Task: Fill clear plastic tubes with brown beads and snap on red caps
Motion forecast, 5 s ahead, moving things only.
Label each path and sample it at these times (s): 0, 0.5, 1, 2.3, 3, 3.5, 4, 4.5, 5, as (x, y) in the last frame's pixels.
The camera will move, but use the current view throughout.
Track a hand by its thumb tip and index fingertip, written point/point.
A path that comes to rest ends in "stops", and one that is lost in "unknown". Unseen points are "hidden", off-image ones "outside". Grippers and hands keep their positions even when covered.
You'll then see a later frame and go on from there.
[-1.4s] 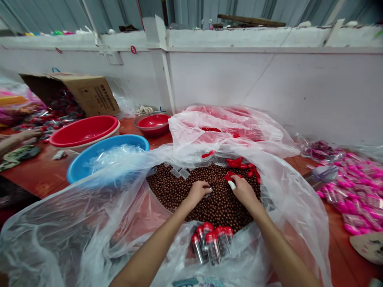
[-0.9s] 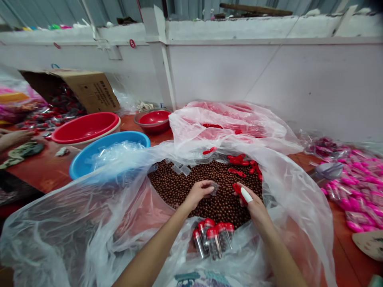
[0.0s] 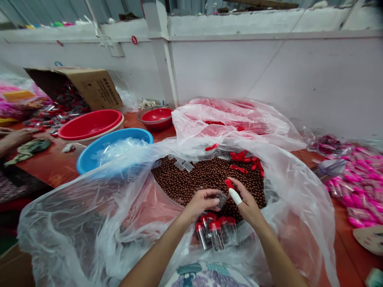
clear plastic tube: (220, 200) (220, 202) (219, 201) (214, 209) (213, 211) (215, 213) (215, 216) (191, 234) hidden
red flip cap: (229, 184) (228, 186) (224, 192) (217, 199) (219, 199) (218, 202) (216, 205) (190, 224) hidden
bunch of red-capped bead tubes: (216, 232) (216, 232) (216, 232) (216, 232) (216, 232) (216, 232) (216, 232) (216, 236) (207, 245)
left hand: (220, 201)/(222, 193) (222, 204)/(225, 197) (221, 204)/(222, 193) (211, 190)/(221, 190) (213, 192)/(218, 187) (210, 191)/(220, 191) (216, 198)/(224, 196) (192, 213)/(197, 222) (220, 237)/(214, 209)
right hand: (232, 191)/(229, 178) (230, 193)/(226, 181) (230, 200)/(223, 187) (223, 206)/(215, 195) (227, 202)/(225, 196) (212, 220)/(221, 193) (216, 221)/(215, 203) (237, 228)/(235, 218) (212, 253)/(218, 206)

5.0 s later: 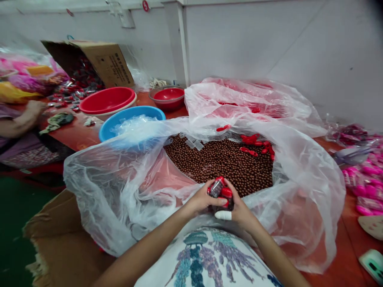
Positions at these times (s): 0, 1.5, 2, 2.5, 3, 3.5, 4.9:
bunch of empty clear tubes: (194, 143) (194, 143) (198, 137) (200, 152) stops
clear plastic tube: hidden hidden hidden hidden (202, 176) (215, 175) (231, 177)
left hand: (226, 202)/(222, 182) (125, 160)/(133, 154) unknown
right hand: (218, 214)/(225, 180) (197, 166)/(184, 161) (218, 131)/(211, 122) (208, 146)/(204, 137) (230, 196)/(223, 193) (254, 168)/(244, 161) (250, 177)/(250, 169)

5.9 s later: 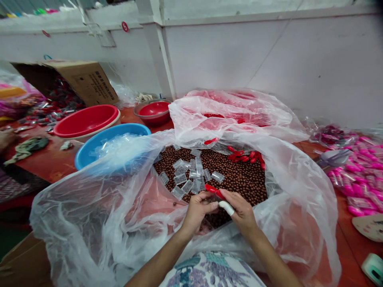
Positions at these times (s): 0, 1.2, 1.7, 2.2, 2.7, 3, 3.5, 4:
clear plastic tube: (211, 199) (213, 211) (207, 204) (202, 201) (210, 209) (214, 216) (208, 225) (208, 225)
red flip cap: (214, 191) (214, 197) (207, 190) (202, 187) (212, 198) (215, 205) (201, 218) (201, 218)
left hand: (220, 204)/(218, 195) (210, 185)/(225, 199) (205, 183)/(217, 188) (201, 181)/(215, 183) (212, 190)/(219, 184) (214, 196)/(223, 191) (210, 183)/(219, 178) (221, 181)/(224, 175)
right hand: (224, 206)/(220, 192) (215, 217)/(214, 197) (218, 212)/(219, 186) (237, 201)/(227, 194) (212, 217)/(212, 192) (214, 223)/(213, 202) (235, 192)/(226, 181) (235, 165)/(230, 162)

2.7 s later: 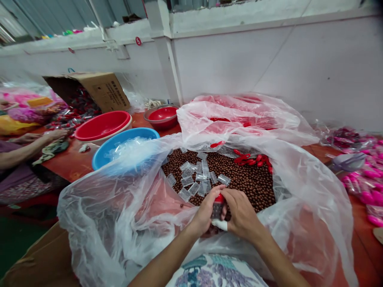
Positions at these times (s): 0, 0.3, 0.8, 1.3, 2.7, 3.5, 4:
clear plastic tube: (217, 210) (220, 217) (214, 226) stops
red flip cap: (218, 199) (221, 207) (207, 219) (207, 219) (207, 219) (207, 219) hidden
clear plastic tube: (224, 179) (224, 179) (223, 178) (228, 178) (238, 190) (228, 197) (228, 198)
red flip cap: hidden hidden hidden (238, 160) (252, 187) (236, 191) (235, 189)
left hand: (218, 191)/(225, 186) (221, 198)/(229, 193) (216, 184)/(225, 180) (226, 183)/(230, 177) (236, 191)/(235, 187) (230, 199)/(230, 192) (228, 205)/(229, 193)
right hand: (218, 218)/(218, 194) (221, 224)/(219, 203) (241, 194)/(232, 183) (241, 168)/(236, 165) (254, 193)/(251, 183) (243, 198)/(237, 186) (241, 197)/(236, 187)

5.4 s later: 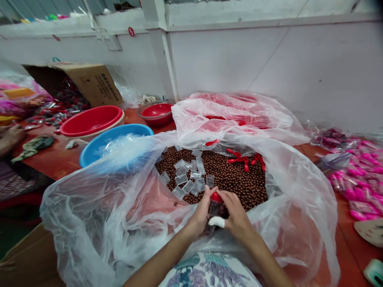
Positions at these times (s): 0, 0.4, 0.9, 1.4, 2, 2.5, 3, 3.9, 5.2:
clear plastic tube: (214, 207) (215, 208) (200, 228) stops
red flip cap: (216, 197) (216, 197) (202, 216) stops
clear plastic tube: (210, 181) (210, 181) (210, 181) (220, 186) (230, 186) (232, 186) (221, 190) (217, 195) (211, 207)
red flip cap: hidden hidden hidden (246, 162) (251, 188) (255, 192) (241, 186) (221, 186) (218, 195)
left hand: (211, 189)/(221, 188) (215, 191)/(223, 192) (209, 185)/(207, 179) (220, 190)/(223, 179) (238, 191)/(235, 184) (235, 191)/(233, 180) (221, 193)/(222, 184) (219, 198)/(220, 187) (212, 189)/(220, 188)
right hand: (218, 212)/(217, 193) (217, 212)/(216, 193) (214, 226)/(210, 202) (245, 168)/(240, 163) (255, 191)/(251, 183) (253, 198)/(250, 185) (242, 192)/(239, 181) (226, 198)/(222, 182) (233, 198)/(226, 191)

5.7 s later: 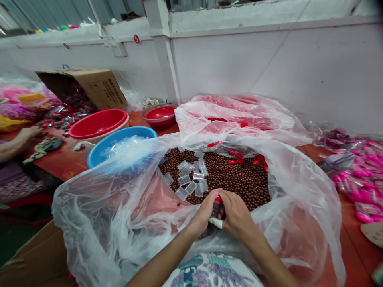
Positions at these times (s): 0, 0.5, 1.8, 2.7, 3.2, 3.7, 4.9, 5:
red flip cap: (218, 199) (217, 203) (214, 206) stops
red flip cap: hidden hidden (234, 161) (220, 185) (201, 178) hidden hidden hidden
clear plastic tube: hidden (208, 185) (208, 185) (208, 185) (208, 185) (208, 185) (231, 182) (232, 182)
left hand: (217, 193)/(223, 191) (215, 194)/(222, 192) (206, 191)/(209, 181) (220, 184)/(220, 186) (209, 179)/(206, 181) (171, 118)/(170, 119) (232, 188)/(233, 185) (234, 188)/(235, 184)
right hand: (217, 214)/(217, 194) (218, 219)/(216, 197) (241, 168)/(235, 162) (223, 196)/(220, 191) unknown

